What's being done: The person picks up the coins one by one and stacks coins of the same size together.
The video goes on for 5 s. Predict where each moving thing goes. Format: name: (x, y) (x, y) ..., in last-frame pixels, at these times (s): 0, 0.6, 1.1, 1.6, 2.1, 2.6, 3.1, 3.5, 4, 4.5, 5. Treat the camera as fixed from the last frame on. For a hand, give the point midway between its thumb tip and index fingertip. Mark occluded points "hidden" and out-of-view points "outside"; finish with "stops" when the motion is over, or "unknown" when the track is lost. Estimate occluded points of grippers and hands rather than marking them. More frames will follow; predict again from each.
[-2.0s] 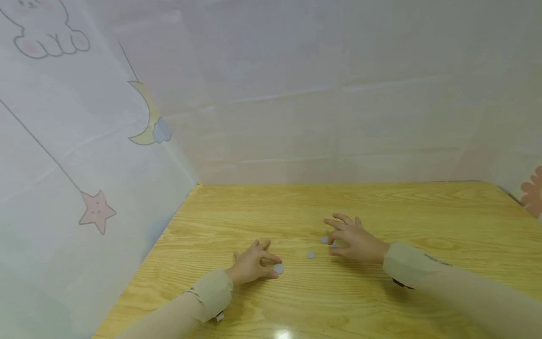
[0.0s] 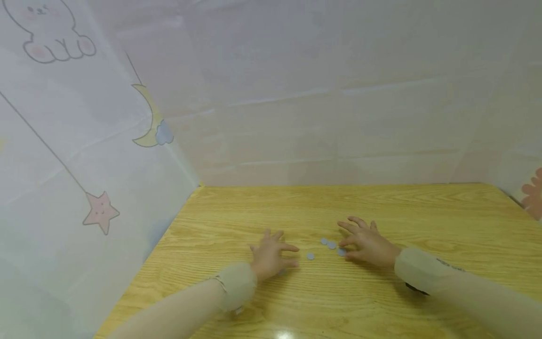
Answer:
medium silver coin: (342, 253) (342, 253) (342, 253) (342, 253) (342, 251) (342, 252) (342, 252) (342, 252) (342, 251) (335, 253) (325, 255)
left hand: (305, 260) (315, 261) (294, 271) (287, 272) stops
right hand: (349, 255) (349, 255) (348, 254) (348, 254) (347, 255) (347, 255) (348, 257) (350, 257) (348, 256) (340, 258) (331, 259)

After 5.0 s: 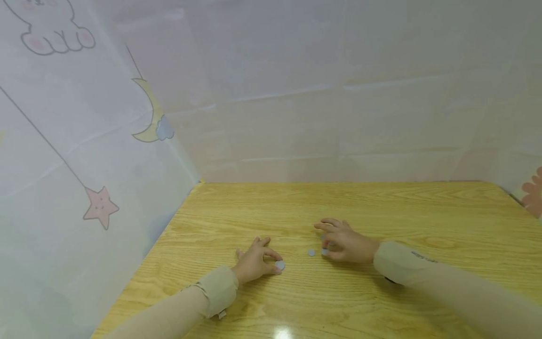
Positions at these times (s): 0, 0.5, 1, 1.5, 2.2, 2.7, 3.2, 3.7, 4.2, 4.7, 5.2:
medium silver coin: (325, 251) (316, 253) (310, 258) (306, 263) (300, 267) stops
left hand: (287, 269) (288, 269) (288, 269) (288, 269) (288, 268) (288, 268) (291, 265) (305, 269) stops
right hand: (331, 256) (323, 258) (315, 262) (310, 268) (305, 271) (306, 270) (312, 265) (326, 258) (336, 253) (340, 246) (339, 244)

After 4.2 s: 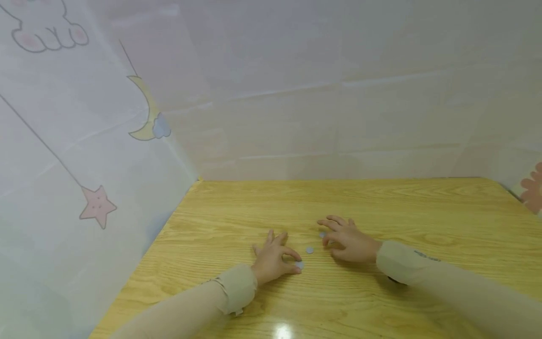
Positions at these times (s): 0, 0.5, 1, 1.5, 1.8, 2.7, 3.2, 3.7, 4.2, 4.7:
medium silver coin: (330, 238) (330, 238) (330, 238) (329, 240) (330, 241) (331, 241) (327, 242) (321, 245) (312, 251) (306, 260)
right hand: (334, 251) (338, 244) (337, 242) (334, 243) (334, 244) (337, 245) (334, 246) (326, 251) (319, 256) (312, 265)

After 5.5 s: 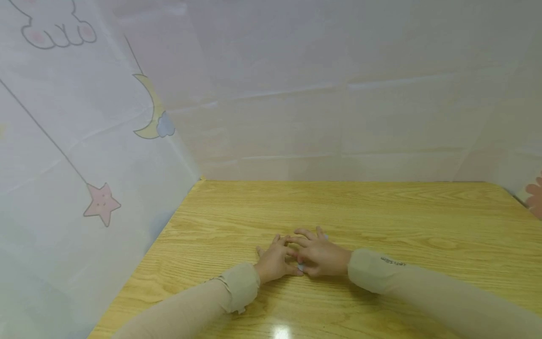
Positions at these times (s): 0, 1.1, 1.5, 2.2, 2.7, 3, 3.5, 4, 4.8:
right hand: (306, 273) (314, 268) (313, 270) (315, 269) (320, 260) (326, 248) (330, 242) stops

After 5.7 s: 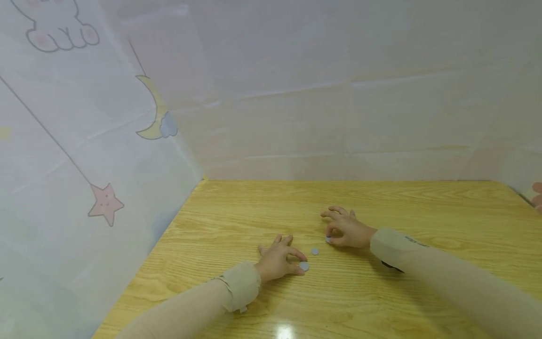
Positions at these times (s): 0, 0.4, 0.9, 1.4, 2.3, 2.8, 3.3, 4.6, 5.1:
small silver coin: (329, 240) (329, 245) (329, 249) (329, 254) (329, 262) (327, 268) stops
right hand: (334, 243) (334, 248) (334, 254) (335, 259) (334, 266) (332, 273) (332, 274) (330, 271) (332, 258)

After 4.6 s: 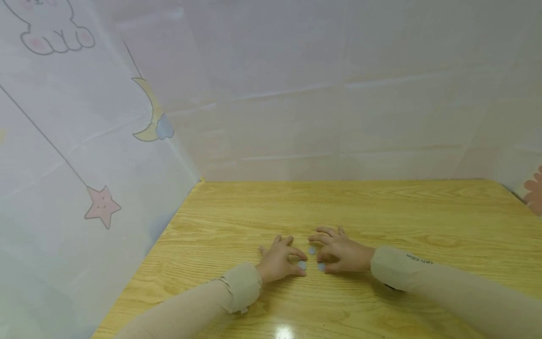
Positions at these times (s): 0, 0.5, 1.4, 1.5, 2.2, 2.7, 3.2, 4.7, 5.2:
small silver coin: (313, 250) (313, 250) (313, 252) (312, 251) (314, 251) (318, 250) (322, 249) (324, 262) (323, 268)
left hand: (313, 269) (322, 268) (330, 267) stops
right hand: (326, 270) (329, 257) (318, 255) (318, 255) (319, 255) (326, 253) (328, 254) (331, 267) (327, 271)

